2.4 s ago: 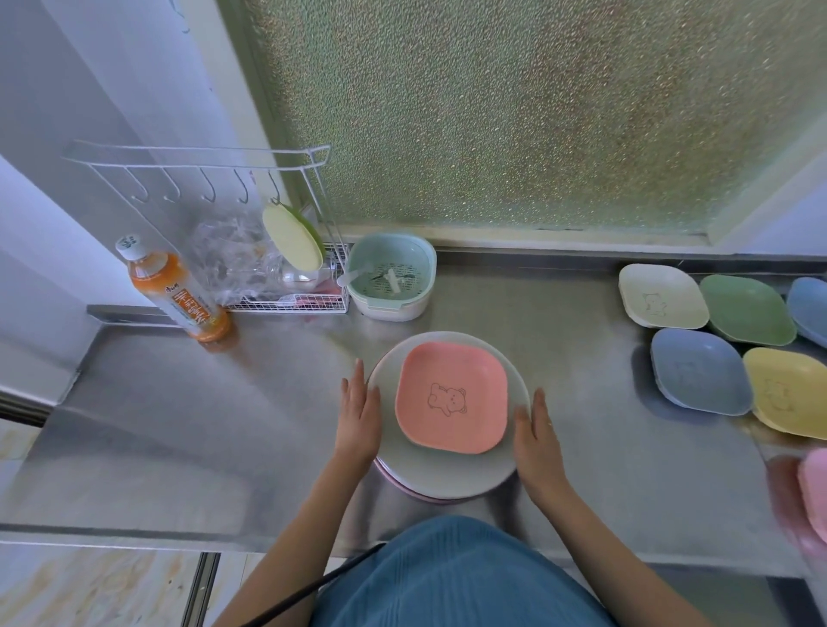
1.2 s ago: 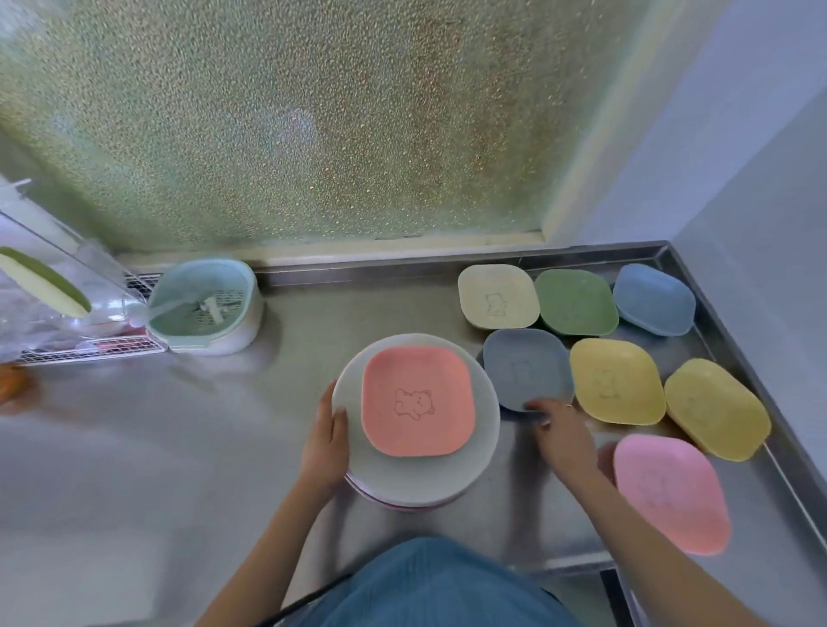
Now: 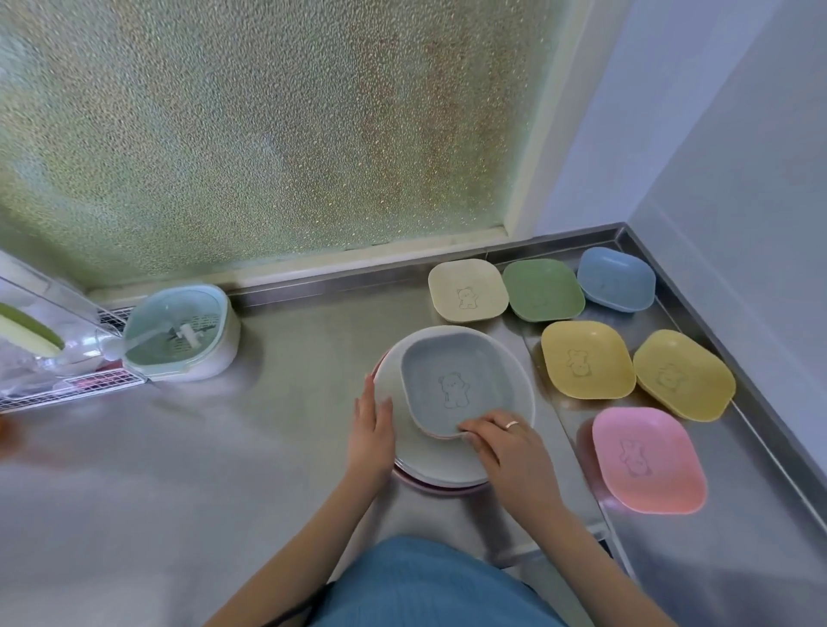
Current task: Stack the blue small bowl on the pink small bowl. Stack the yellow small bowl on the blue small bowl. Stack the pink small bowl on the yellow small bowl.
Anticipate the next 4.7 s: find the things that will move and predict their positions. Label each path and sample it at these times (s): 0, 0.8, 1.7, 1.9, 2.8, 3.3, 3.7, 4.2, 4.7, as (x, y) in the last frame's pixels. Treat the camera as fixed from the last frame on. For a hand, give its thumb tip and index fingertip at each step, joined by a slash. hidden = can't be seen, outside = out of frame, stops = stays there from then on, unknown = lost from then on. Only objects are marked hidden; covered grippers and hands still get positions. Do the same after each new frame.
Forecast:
yellow small bowl: (588, 361) (586, 356) (455, 381) (455, 381) (457, 382) (457, 382) hidden hidden hidden
pink small bowl: (649, 459) (649, 459) (649, 459) (649, 459) (621, 424) (459, 375) (457, 380) (455, 381) (470, 372)
left hand: (386, 393)/(370, 368) (399, 383)/(402, 355) (405, 382)/(400, 352) (403, 385)/(399, 352) (408, 386)/(404, 358) (409, 386)/(409, 361) (406, 380)/(408, 360) (414, 382)/(398, 353) (389, 406)/(374, 376)
right hand: (472, 433)/(461, 430) (581, 389)/(568, 392) (509, 393)/(506, 354) (507, 396)/(503, 357) (598, 425)/(594, 419) (480, 426)/(455, 416) (467, 431)/(450, 422) (482, 386)/(499, 341) (520, 408)/(533, 388)

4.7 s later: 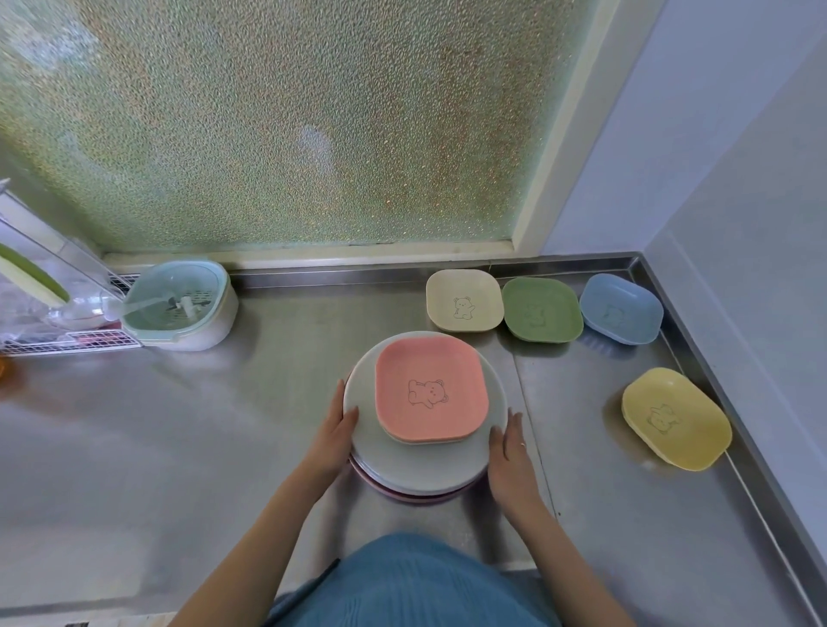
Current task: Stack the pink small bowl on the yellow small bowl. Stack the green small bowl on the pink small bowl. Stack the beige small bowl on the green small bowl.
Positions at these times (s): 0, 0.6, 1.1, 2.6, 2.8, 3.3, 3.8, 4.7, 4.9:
green small bowl: (541, 310) (541, 310) (543, 312) (445, 374) (445, 374) (451, 371) (451, 371) hidden hidden
beige small bowl: (464, 301) (464, 301) (464, 301) (464, 301) (464, 301) (464, 300) (508, 302) (447, 370) (445, 370)
left hand: (359, 402)/(350, 371) (384, 393)/(378, 359) (381, 398)/(377, 365) (406, 359)/(404, 327) (405, 360)/(406, 330) (401, 367)/(406, 347) (398, 369)/(403, 350) (398, 360)/(390, 335) (387, 361)/(379, 340)
right hand: (493, 425)/(512, 407) (544, 379)/(553, 362) (543, 356)/(539, 356) (504, 388)/(509, 354) (520, 355)/(519, 338) (504, 347)/(488, 329) (532, 325)/(530, 333) (483, 376)/(493, 330) (483, 377)/(494, 333)

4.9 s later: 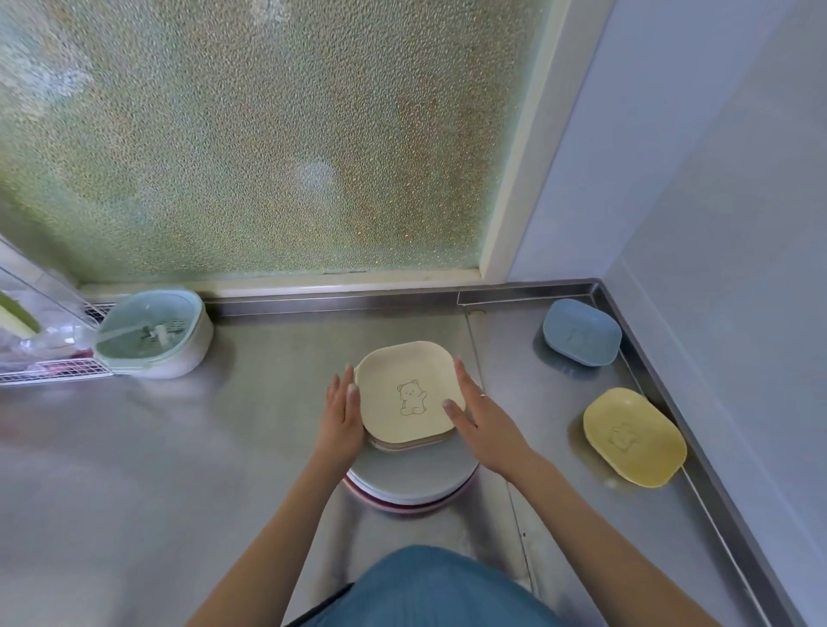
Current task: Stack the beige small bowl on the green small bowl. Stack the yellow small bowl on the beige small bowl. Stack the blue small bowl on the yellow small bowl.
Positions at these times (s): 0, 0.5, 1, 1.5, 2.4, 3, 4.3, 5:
beige small bowl: (410, 393) (428, 388) (428, 388) hidden hidden hidden hidden hidden
yellow small bowl: (634, 437) (635, 437) (564, 373) (433, 385) (432, 389) (432, 389) hidden hidden
light blue small bowl: (581, 332) (581, 332) (581, 332) (581, 332) (582, 331) (539, 338) (431, 385) (437, 388)
left hand: (352, 385)/(347, 365) (361, 412)/(345, 390) (371, 414)/(355, 388) (372, 415)/(358, 387) (377, 404)/(368, 383) (373, 411)/(359, 387) (396, 362)/(393, 334) (363, 377)/(357, 359)
right hand: (443, 399)/(454, 357) (583, 448)/(593, 434) (551, 413)/(535, 390) (438, 436)/(419, 424) (527, 338)/(542, 328) (534, 364)/(521, 361) (457, 366)/(468, 335) (506, 370)/(505, 353)

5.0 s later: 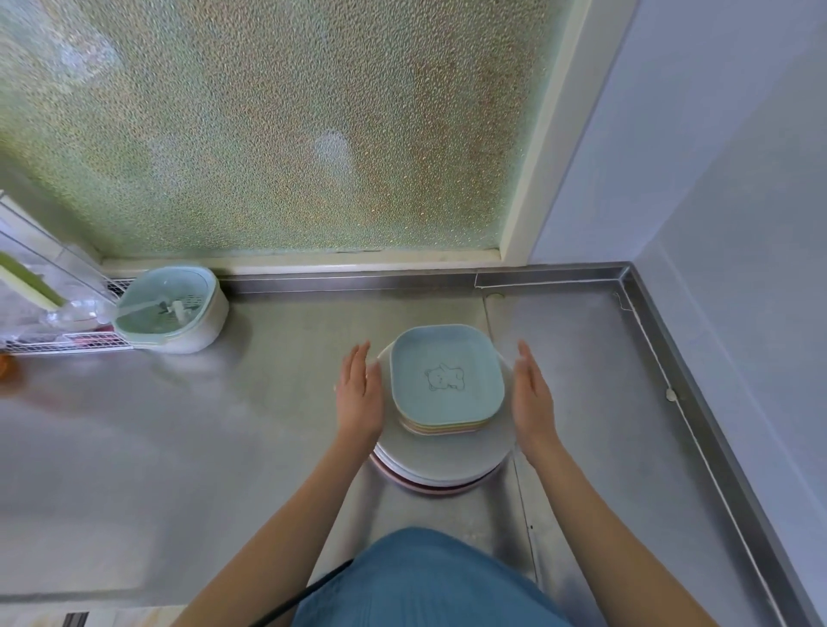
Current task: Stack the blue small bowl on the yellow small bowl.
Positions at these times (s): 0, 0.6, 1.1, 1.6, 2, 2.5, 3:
stack of round plates with small bowls: (441, 418) (410, 407) (291, 357) (279, 338) (271, 335) (257, 335) (257, 335)
light blue small bowl: (447, 375) (409, 369) (284, 318) (279, 299) (278, 300) (257, 302) (264, 300)
left hand: (371, 361)/(366, 342) (356, 402)/(338, 377) (230, 349)/(219, 328) (220, 340)/(209, 313) (210, 350)/(202, 318) (210, 316)/(207, 304) (213, 291)/(217, 277)
right hand: (520, 359)/(521, 341) (476, 381)/(478, 369) (346, 332)/(358, 326) (335, 316)/(343, 308) (333, 319)/(345, 298) (306, 287)/(306, 282) (308, 298)/(306, 293)

